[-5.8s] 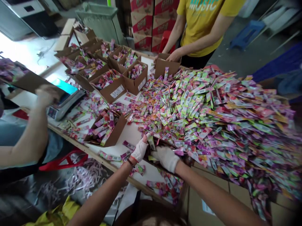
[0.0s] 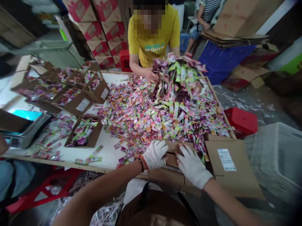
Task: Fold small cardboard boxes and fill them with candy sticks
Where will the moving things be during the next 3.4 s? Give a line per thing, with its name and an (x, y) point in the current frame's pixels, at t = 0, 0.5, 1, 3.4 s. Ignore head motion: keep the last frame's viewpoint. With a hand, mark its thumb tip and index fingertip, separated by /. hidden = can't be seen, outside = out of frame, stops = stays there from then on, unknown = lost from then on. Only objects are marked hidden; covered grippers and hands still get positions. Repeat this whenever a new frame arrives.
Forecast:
small brown cardboard box: (174, 160) (124, 157) (114, 153) (106, 149)
left hand: (169, 160)/(168, 150) (119, 160)/(115, 142) (106, 153)/(102, 155) (97, 137)/(97, 130)
right hand: (179, 160)/(176, 154) (166, 137)/(166, 137) (138, 121)/(140, 117) (109, 155)/(106, 157)

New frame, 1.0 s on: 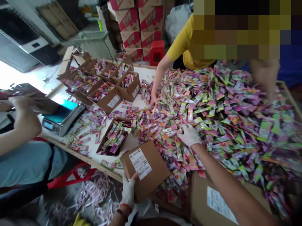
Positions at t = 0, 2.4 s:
left hand: (136, 170)/(130, 168) (133, 154)/(130, 140)
right hand: (177, 135)/(179, 129) (145, 182)/(139, 182)

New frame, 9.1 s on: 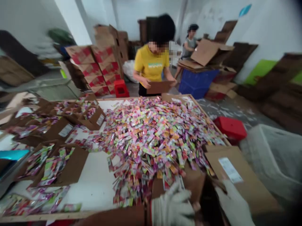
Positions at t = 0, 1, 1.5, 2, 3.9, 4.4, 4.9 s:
small brown cardboard box: (196, 195) (200, 209) (187, 196) (186, 183) (98, 182) (103, 187) (105, 183)
left hand: outside/(200, 225) (178, 215)/(181, 192) (172, 192)/(170, 167) (171, 192)/(176, 170) (89, 181)/(85, 169) (91, 188)/(92, 189) (94, 187)/(96, 187)
right hand: (217, 184)/(216, 175) (222, 213)/(214, 201) (200, 185)/(192, 176) unknown

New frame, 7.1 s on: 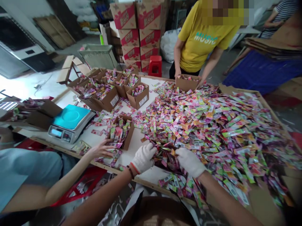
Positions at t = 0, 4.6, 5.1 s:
small brown cardboard box: (164, 157) (122, 139) (122, 139)

